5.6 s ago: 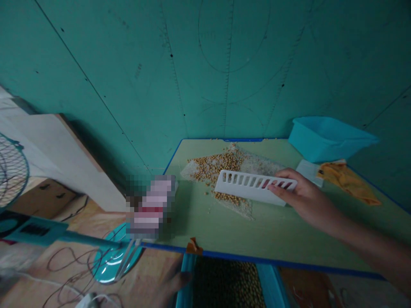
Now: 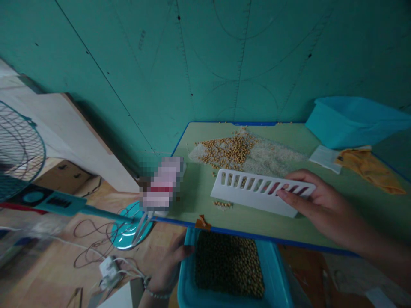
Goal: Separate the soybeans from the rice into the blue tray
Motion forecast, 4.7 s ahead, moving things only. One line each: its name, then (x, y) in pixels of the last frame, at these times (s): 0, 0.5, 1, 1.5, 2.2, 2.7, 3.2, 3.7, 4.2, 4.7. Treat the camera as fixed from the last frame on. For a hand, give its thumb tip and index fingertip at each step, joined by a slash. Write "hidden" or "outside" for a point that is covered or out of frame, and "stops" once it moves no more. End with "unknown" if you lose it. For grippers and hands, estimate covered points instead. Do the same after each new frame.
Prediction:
white slotted plastic scraper: (260, 192) (257, 202) (257, 210) (259, 214) (263, 222) (268, 201) (266, 211) (262, 206) (261, 212) (259, 215)
blue tray with beans: (232, 272) (232, 272) (232, 273) (237, 273) (247, 276) (242, 274) (236, 272) stops
right hand: (274, 188)/(278, 189) (270, 195)/(275, 199) (274, 201)/(277, 206) (275, 204)/(279, 209) (279, 213)/(278, 217) (286, 195)/(289, 194) (284, 204)/(285, 204) (280, 201)/(282, 199) (277, 206)/(280, 208) (277, 207)/(280, 210)

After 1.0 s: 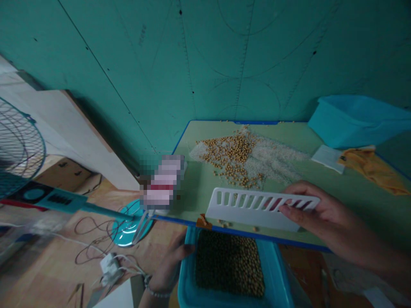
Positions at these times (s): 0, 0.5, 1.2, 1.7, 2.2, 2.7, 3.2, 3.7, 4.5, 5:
white slotted plastic scraper: (259, 210) (261, 214) (265, 222) (271, 201) (268, 211) (265, 206) (263, 212) (261, 215) (257, 206) (251, 183)
blue tray with beans: (232, 272) (238, 272) (248, 275) (243, 274) (236, 271) stops
left hand: (192, 245)/(199, 227) (196, 246)/(204, 226) (205, 248)/(212, 231) (202, 248)/(211, 227) (196, 248)/(203, 224) stops
right hand: (277, 201)/(280, 206) (278, 204)/(281, 209) (282, 213)/(281, 218) (289, 195)/(291, 194) (287, 204)/(288, 204) (283, 201)/(284, 199) (280, 206)/(282, 208) (280, 207)/(283, 210) (270, 193)/(275, 192) (262, 175)/(269, 173)

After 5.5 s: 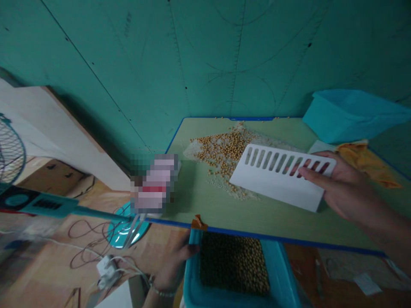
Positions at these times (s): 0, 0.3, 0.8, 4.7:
white slotted plastic scraper: (281, 176) (282, 182) (279, 190) (284, 203)
right hand: (298, 167)/(305, 163) (300, 176)/(305, 171) (297, 180)/(300, 175) (302, 189)/(302, 182)

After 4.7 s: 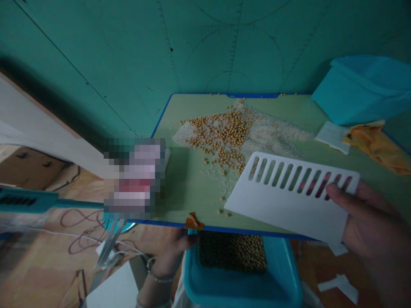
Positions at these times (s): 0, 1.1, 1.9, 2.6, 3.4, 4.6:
white slotted plastic scraper: (292, 197) (284, 187) (286, 191) (299, 187) (291, 204) (271, 196)
right hand: (322, 183)/(314, 172) (310, 175)/(301, 165) (307, 178)/(304, 168) (320, 175)/(326, 169) (316, 189)/(306, 178) (292, 181)/(286, 173)

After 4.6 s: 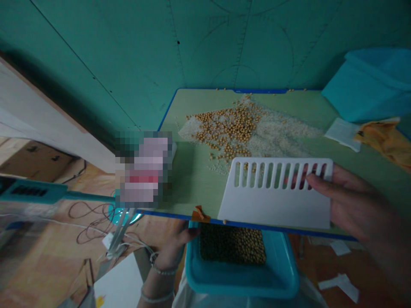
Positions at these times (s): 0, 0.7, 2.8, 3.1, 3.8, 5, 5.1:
white slotted plastic scraper: (279, 192) (318, 158) (297, 196) (294, 198) (298, 197) (294, 198) (294, 198)
right hand: (302, 176)/(295, 168) (336, 147)/(343, 141) (329, 181)/(316, 170) (325, 183)/(313, 172) (330, 184)/(313, 171) (325, 185)/(317, 177) (324, 184)/(316, 177)

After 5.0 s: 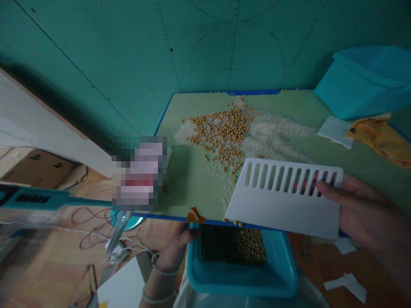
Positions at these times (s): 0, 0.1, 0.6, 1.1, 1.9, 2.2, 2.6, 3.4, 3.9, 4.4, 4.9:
white slotted plastic scraper: (286, 197) (286, 197) (288, 200) (272, 194) (328, 190) (324, 193) (325, 196) (305, 182) (303, 192) (298, 193) (300, 196)
blue tray with beans: (241, 254) (241, 254) (241, 254) (243, 255) (247, 255) stops
right hand: (312, 182)/(307, 175) (311, 182)/(307, 175) (312, 184)/(306, 174) (291, 177)/(288, 169) (353, 177)/(349, 166) (359, 178)/(348, 169) (363, 181)/(346, 174) (337, 170)/(330, 161) (336, 177)/(324, 171) (329, 179)/(318, 172) (330, 180)/(321, 176)

